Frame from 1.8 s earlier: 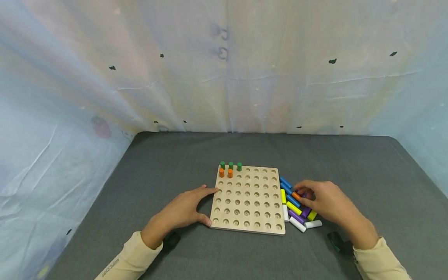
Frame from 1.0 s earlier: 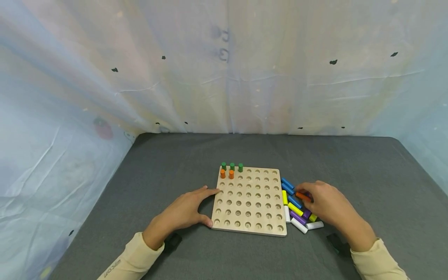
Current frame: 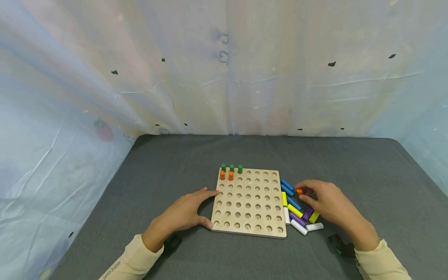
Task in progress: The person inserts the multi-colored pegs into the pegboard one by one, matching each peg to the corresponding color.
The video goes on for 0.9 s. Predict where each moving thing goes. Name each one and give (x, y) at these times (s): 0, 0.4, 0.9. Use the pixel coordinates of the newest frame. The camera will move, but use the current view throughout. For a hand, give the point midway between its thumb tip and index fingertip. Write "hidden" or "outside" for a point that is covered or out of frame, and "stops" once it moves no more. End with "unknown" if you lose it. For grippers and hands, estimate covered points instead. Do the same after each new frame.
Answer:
orange peg: (300, 191) (300, 191) (284, 182)
right hand: (295, 195) (296, 194) (279, 184)

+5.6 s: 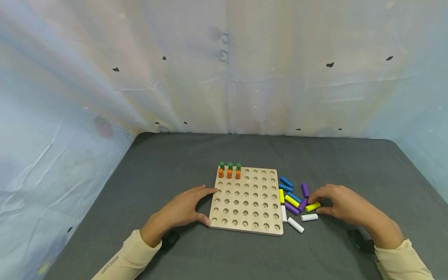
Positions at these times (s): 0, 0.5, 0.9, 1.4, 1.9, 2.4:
yellow peg: (313, 207) (314, 204) (312, 197) (312, 199) (299, 188) (257, 180)
right hand: (310, 209) (309, 207) (308, 198) (308, 199) (295, 189) (254, 181)

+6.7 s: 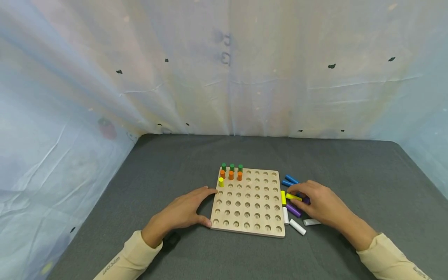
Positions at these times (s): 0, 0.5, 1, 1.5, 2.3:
yellow peg: (293, 198) (291, 192) (290, 192) (281, 187) (253, 183)
right hand: (287, 199) (288, 192) (288, 193) (278, 187) (250, 183)

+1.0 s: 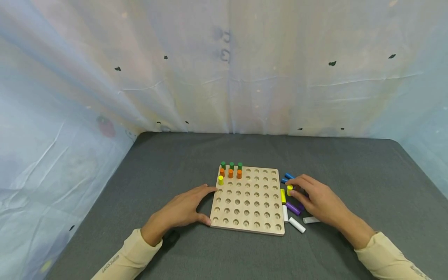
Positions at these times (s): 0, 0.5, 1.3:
yellow peg: (290, 191) (280, 186) (253, 182)
right hand: (287, 191) (277, 186) (250, 181)

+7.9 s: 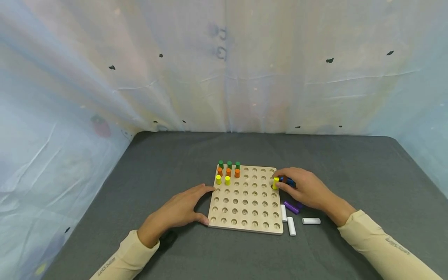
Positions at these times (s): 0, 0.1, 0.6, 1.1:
yellow peg: (275, 184) (273, 182) (266, 174) (255, 171)
right hand: (272, 183) (271, 181) (263, 174) (252, 170)

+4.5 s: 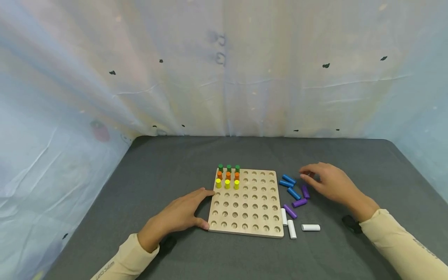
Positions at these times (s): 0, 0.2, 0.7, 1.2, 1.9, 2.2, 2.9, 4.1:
purple peg: (305, 191) (305, 191) (303, 186) (304, 188) (306, 190) (305, 188) (306, 185) (291, 180)
right hand: (298, 177) (299, 183) (300, 187) (302, 191) (302, 190) (301, 187) (301, 186) (286, 183)

